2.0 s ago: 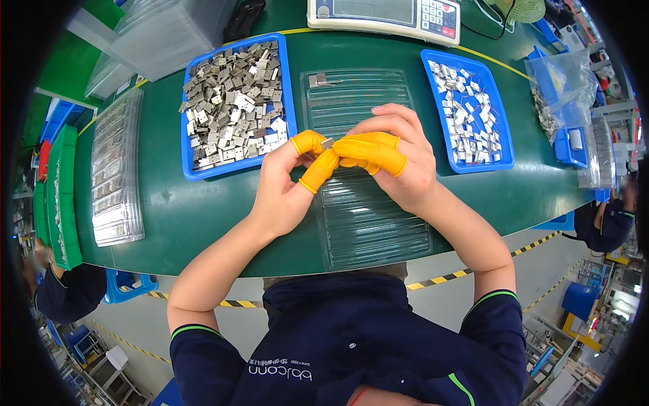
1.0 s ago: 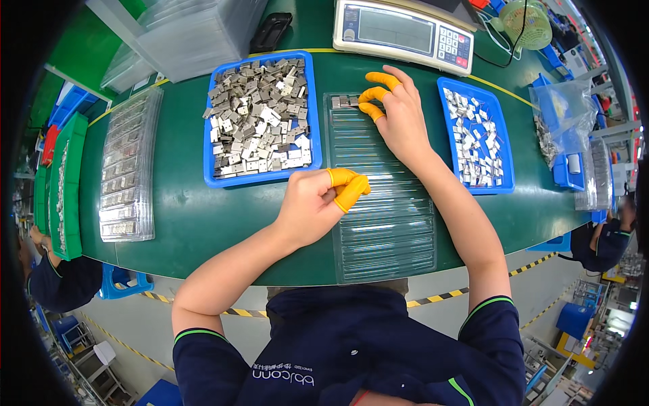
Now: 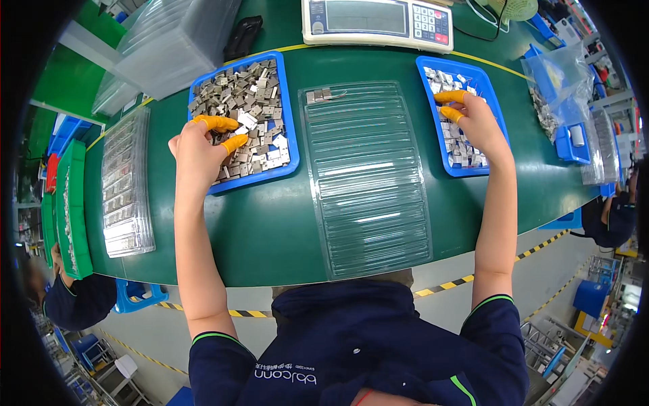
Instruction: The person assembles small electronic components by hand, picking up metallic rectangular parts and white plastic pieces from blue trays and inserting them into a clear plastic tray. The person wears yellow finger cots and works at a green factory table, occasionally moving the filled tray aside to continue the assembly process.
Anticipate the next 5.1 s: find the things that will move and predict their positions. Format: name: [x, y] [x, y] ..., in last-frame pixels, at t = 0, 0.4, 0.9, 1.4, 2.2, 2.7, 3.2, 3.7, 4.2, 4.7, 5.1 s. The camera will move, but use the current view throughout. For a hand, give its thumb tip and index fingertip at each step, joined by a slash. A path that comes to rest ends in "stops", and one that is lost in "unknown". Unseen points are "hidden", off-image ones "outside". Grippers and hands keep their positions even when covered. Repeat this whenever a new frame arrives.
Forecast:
small rectangular metal shell: hidden hidden [343, 124] [340, 142] [356, 175] [336, 93] stops
small white plastic piece: hidden hidden [367, 101] [347, 135] [359, 175] hidden hidden hidden hidden hidden hidden
left hand: [237, 141]/[226, 128] [236, 134]/[228, 122] [328, 132]/[327, 115] [326, 150]/[325, 135] [342, 176]/[346, 161] [287, 124]/[296, 112] [199, 112]/[242, 100] [256, 124]/[251, 111] [251, 130]/[245, 119] [256, 127]/[249, 118] [241, 112]/[240, 101]
right hand: [447, 111]/[444, 97] [445, 116]/[443, 106] [370, 110]/[369, 101] [358, 139]/[354, 129] [362, 180]/[357, 165] [349, 92]/[351, 82] [353, 95]/[352, 88] [460, 94]/[462, 77] [452, 105]/[453, 97] [446, 116]/[448, 98] [447, 109]/[449, 103]

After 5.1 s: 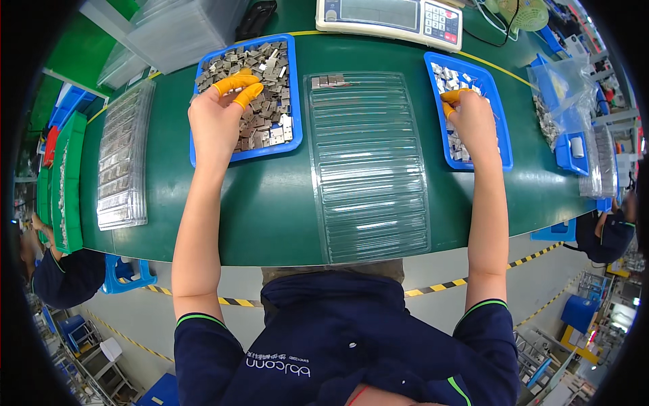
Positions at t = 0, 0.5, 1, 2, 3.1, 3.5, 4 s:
small rectangular metal shell: [258, 82] [255, 82] [325, 113] [332, 120] [336, 126] [346, 142] [341, 107]
small white plastic piece: hidden [471, 64] [340, 110] [348, 116] [345, 124] [352, 142] hidden
left hand: [249, 89]/[249, 79] [247, 84]/[250, 76] [313, 117]/[315, 104] [320, 127]/[321, 113] [324, 130]/[325, 115] [332, 141]/[337, 128] [330, 114]/[333, 103]
right hand: [451, 107]/[454, 101] [474, 76]/[477, 67] [355, 113]/[352, 97] [359, 122]/[358, 109] [355, 128]/[354, 112] [349, 146]/[343, 129] [349, 117]/[347, 106]

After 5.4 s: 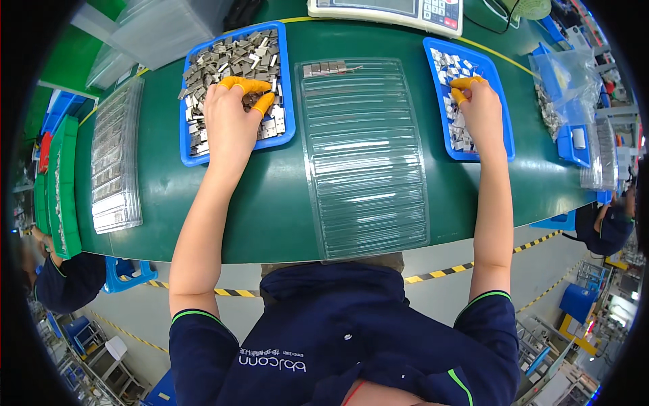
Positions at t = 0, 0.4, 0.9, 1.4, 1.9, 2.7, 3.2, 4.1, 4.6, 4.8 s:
small rectangular metal shell: hidden [289, 83] [303, 93] [315, 94] [337, 118] [345, 155] [340, 122] [351, 65] stops
small white plastic piece: hidden hidden hidden [456, 65] [349, 112] [355, 156] hidden hidden hidden hidden
left hand: [262, 97]/[257, 86] [280, 89]/[280, 76] [300, 107]/[296, 84] [309, 108]/[310, 86] [327, 130]/[325, 111] [329, 156]/[336, 137] [328, 132]/[330, 113] [277, 92]/[275, 66] [267, 102]/[258, 91] [267, 99]/[261, 87]
right hand: [458, 93]/[461, 88] [450, 96]/[456, 82] [448, 87]/[452, 78] [458, 72]/[463, 62] [360, 109]/[352, 100] [356, 159]/[344, 143] [352, 129]/[349, 116] [380, 60]/[381, 50] [455, 95]/[456, 83] [455, 96]/[457, 87]

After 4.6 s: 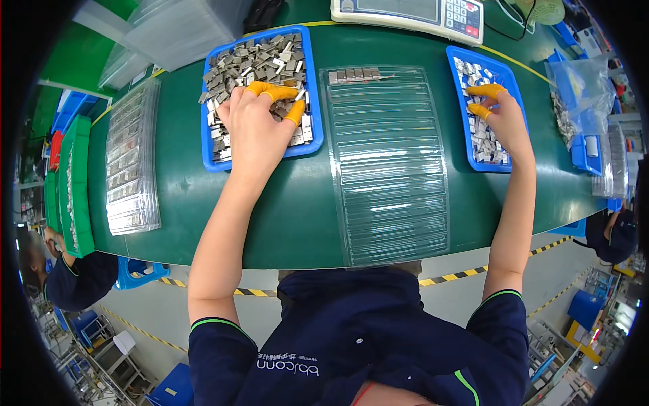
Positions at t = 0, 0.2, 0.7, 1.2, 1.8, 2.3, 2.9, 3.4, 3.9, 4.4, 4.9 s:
small rectangular metal shell: hidden [301, 93] [290, 80] [288, 90] [297, 87] [359, 127] [364, 138] [375, 152] [384, 72] stops
small white plastic piece: hidden hidden hidden hidden [490, 75] [382, 112] [374, 135] hidden hidden hidden hidden
left hand: [292, 108]/[282, 96] [292, 105]/[286, 92] [283, 94]/[280, 78] [293, 98]/[282, 88] [295, 95]/[287, 77] [347, 137]/[346, 117] [356, 151]/[353, 130] [361, 157]/[366, 142] [341, 125]/[343, 111] [312, 100]/[311, 86] [281, 101]/[270, 90]
right hand: [476, 105]/[478, 93] [476, 106]/[478, 96] [472, 114]/[471, 104] [484, 92]/[487, 82] [494, 83]/[495, 70] [394, 115]/[394, 98] [381, 142]/[380, 128] [378, 154]/[374, 147] [397, 70]/[406, 62] [411, 68]/[410, 62] [474, 120]/[476, 99]

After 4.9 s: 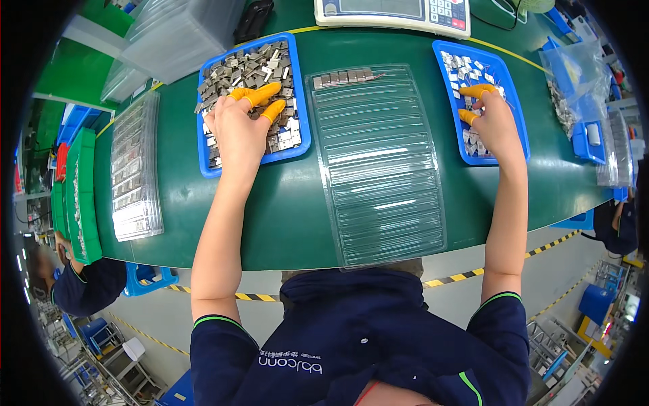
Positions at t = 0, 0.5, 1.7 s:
left hand: [272, 108]/[260, 98] [273, 101]/[268, 89] [297, 104]/[301, 96]
right hand: [466, 113]/[466, 92] [465, 110]/[467, 95] [489, 79]/[492, 75]

